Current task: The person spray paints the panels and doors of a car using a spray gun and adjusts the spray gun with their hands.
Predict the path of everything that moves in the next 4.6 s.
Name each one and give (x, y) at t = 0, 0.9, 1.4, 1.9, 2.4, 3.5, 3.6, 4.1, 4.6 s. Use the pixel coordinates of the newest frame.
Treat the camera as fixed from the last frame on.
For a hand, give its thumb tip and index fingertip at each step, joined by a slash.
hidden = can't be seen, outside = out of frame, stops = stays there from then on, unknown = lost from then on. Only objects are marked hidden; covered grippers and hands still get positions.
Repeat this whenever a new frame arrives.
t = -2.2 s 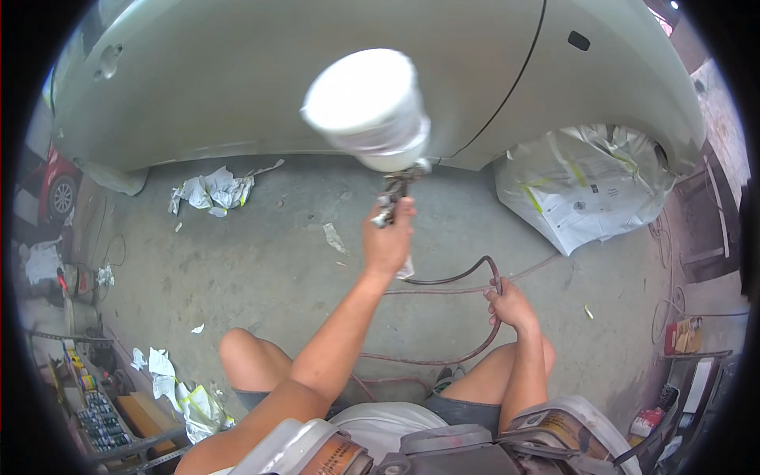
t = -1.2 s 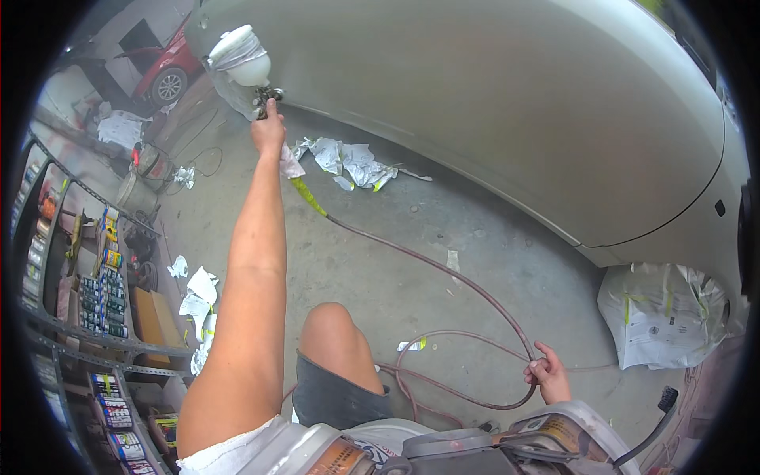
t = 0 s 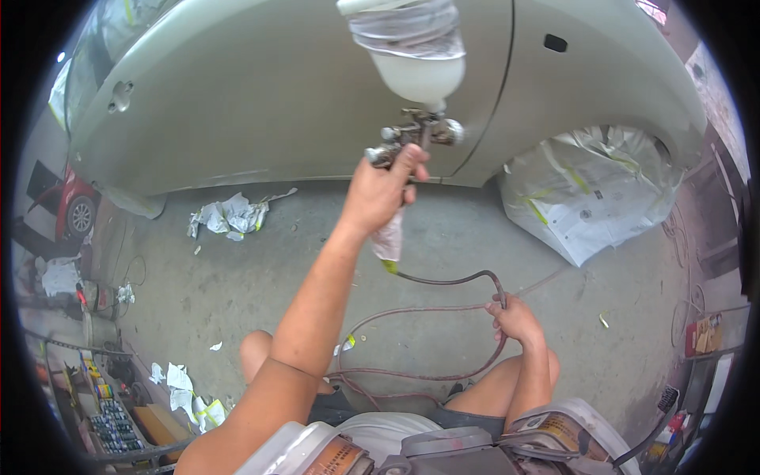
spray gun with white paint cup: (422, 116) (91, 175) (133, 146) (470, 92) (197, 92) (91, 75) (107, 47) hidden outside
red air hose with yellow-taped end: (475, 277) (258, 270) (328, 261) (504, 252) (378, 239) (176, 157) (233, 147) (693, 214) (229, 85)
left hand: (411, 143)/(417, 162) (102, 172)/(112, 183) (138, 163)/(157, 170) (481, 119)/(472, 142) (191, 112)/(199, 129) (86, 85)/(94, 102) (99, 59)/(106, 80) unknown
right hand: (490, 305)/(497, 301) (433, 327)/(431, 307) (463, 300)/(467, 290) (477, 313)/(476, 314) (490, 370)/(485, 365) (426, 365)/(422, 360) (490, 369)/(481, 365) (628, 390)/(617, 388) (526, 360)/(512, 351)

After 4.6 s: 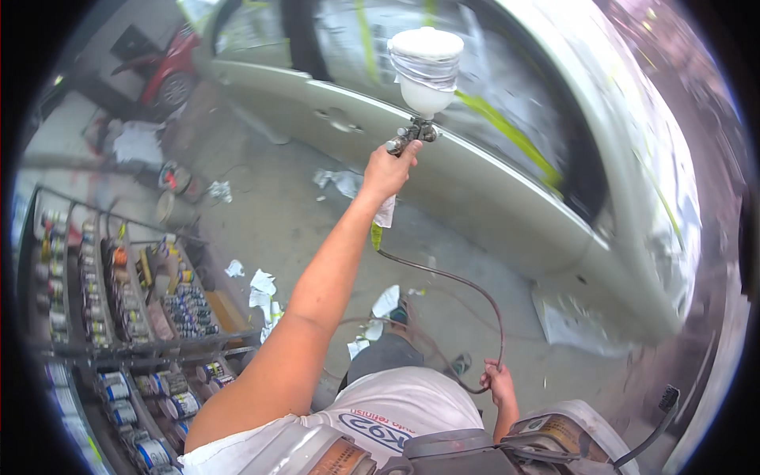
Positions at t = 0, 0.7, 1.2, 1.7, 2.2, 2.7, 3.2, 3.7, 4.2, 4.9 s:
spray gun with white paint cup: (420, 121) (233, 57) (221, 15) outside outside outside (620, 186) (637, 207) outside outside
red air hose with yellow-taped end: (463, 281) (341, 185) (308, 168) (291, 154) (314, 140) (438, 240) (525, 342) (527, 357) (432, 176) (341, 98)
left hand: (414, 141)/(409, 156) (239, 65)/(245, 75) (226, 20)/(232, 32) outside outside outside (607, 211)/(580, 199) (629, 222)/(609, 224) outside outside
right hand: (487, 364)/(485, 360) (420, 321)/(416, 315) (411, 317)/(406, 310) (411, 317)/(405, 309) (438, 326)/(431, 316) (487, 370)/(479, 357) (507, 412)/(503, 398) (514, 418)/(511, 403) (494, 365)/(491, 344) (468, 306)/(462, 292)

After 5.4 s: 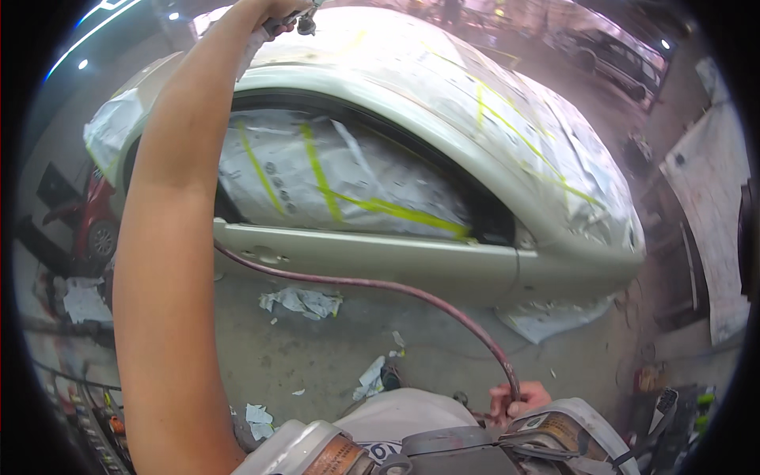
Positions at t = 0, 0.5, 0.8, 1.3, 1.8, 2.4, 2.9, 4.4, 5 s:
spray gun with white paint cup: (297, 19) (537, 106) (584, 177) (485, 292) outside hidden (138, 423) (84, 288) (84, 272)
red air hose with yellow-taped end: (398, 287) (562, 360) (587, 377) (513, 397) (368, 444) (172, 453) (189, 414) (101, 329) (92, 315)
left hand: (309, 2)/(300, 16) (543, 117)/(523, 128) (584, 188)/(566, 197) (490, 324)/(473, 327) outside outside (150, 420)/(149, 417) (100, 308)/(101, 304) (97, 282)/(98, 284)
right hand: (508, 407)/(492, 394) (589, 447)/(582, 432) (598, 459)/(594, 444) (536, 435)/(533, 430) (457, 411)/(467, 407) (218, 400)/(211, 387) (254, 398)/(258, 387) (82, 290)/(85, 291) (85, 271)/(88, 269)

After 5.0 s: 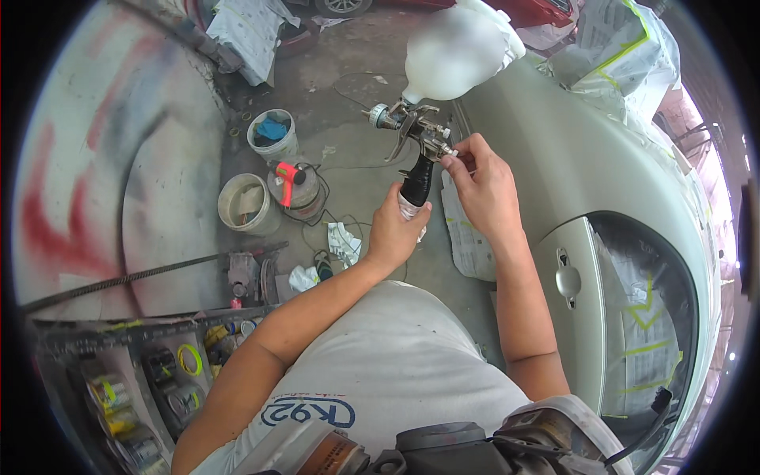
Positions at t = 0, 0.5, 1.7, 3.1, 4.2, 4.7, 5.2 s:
spray gun with white paint cup: (418, 116) (386, 63) (398, 34) (441, 58) (461, 52) outside outside
red air hose with yellow-taped end: (323, 243) (344, 197) (408, 90) (418, 87) hidden (383, 13) (394, 5)
left hand: (431, 205)/(416, 194) (395, 137)/(390, 126) (388, 83)/(391, 89) (336, 136)/(334, 140) (326, 124)/(325, 128) (312, 63)/(312, 68) (305, 75)/(288, 82)
right hand: (450, 156)/(461, 162) (375, 78)/(373, 76) (396, 44)/(398, 41) (437, 60)/(437, 64) (454, 46)/(456, 62) outside outside

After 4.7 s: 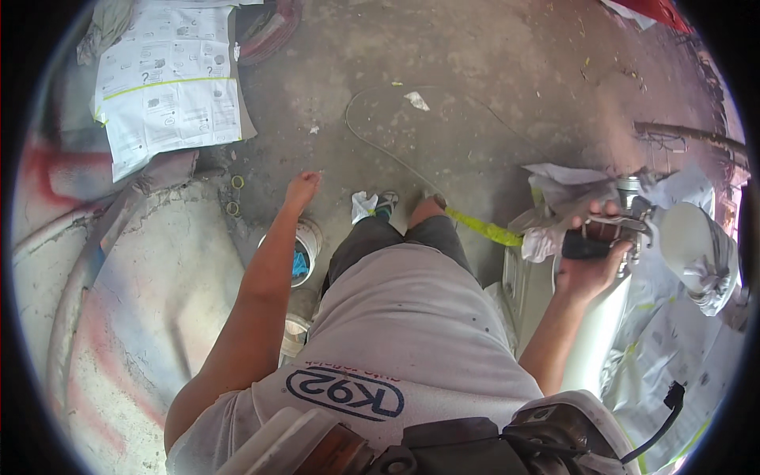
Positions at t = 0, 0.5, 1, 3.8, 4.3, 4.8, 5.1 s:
spray gun with white paint cup: (635, 228) (659, 72) (641, 63) (375, 435) outside outside outside
red air hose with yellow-taped end: (475, 224) (499, 111) (545, 92) (429, 370) (458, 425) (457, 458) (430, 467)
left hand: (317, 176)/(319, 178) (309, 178)/(285, 185) (319, 158)/(313, 164) unknown
right hand: (629, 248)/(618, 208) (659, 85)/(639, 66) (640, 72)/(626, 63) (379, 430)/(376, 428) outside outside outside

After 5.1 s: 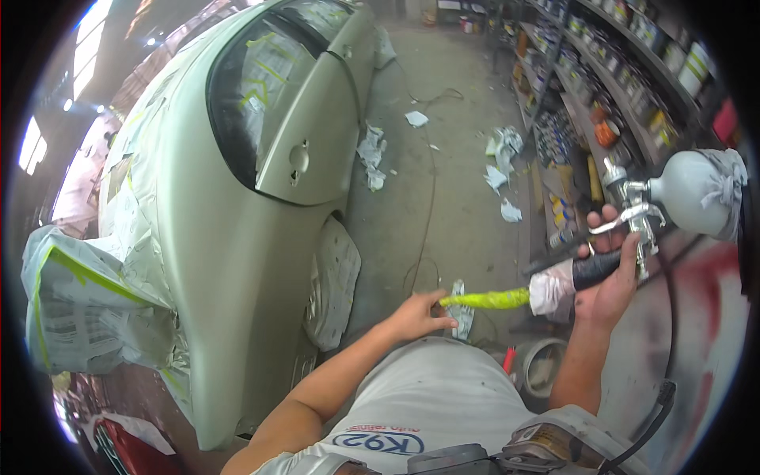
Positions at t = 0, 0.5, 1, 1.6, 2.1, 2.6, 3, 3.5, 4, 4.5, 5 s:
spray gun with white paint cup: (638, 204) (582, 71) (508, 74) (453, 13) outside outside outside (166, 48) (118, 184) (148, 309) (157, 110)
red air hose with yellow-taped end: (457, 300) (447, 222) (428, 139) (435, 91) (402, 55) (365, 37) (355, 44) (344, 87) (363, 155) (372, 216) (356, 117)
left hand: (450, 320)/(446, 296) (390, 322)/(384, 328) (411, 213)/(407, 231) (442, 166)/(448, 185) (435, 152)/(446, 167) (431, 117)/(431, 121) (432, 127)/(432, 132) (459, 188)/(459, 191) (501, 208)/(499, 209) (515, 203)/(512, 201) (486, 208)/(485, 208)
right hand: (639, 235)/(616, 209) (593, 90)/(571, 81) (506, 78)/(501, 81) (459, 15)/(453, 20) outside outside (233, 1)/(233, 4) (166, 55)/(166, 60) (124, 197)/(131, 196) (156, 316)/(164, 309) (163, 112)/(166, 117)

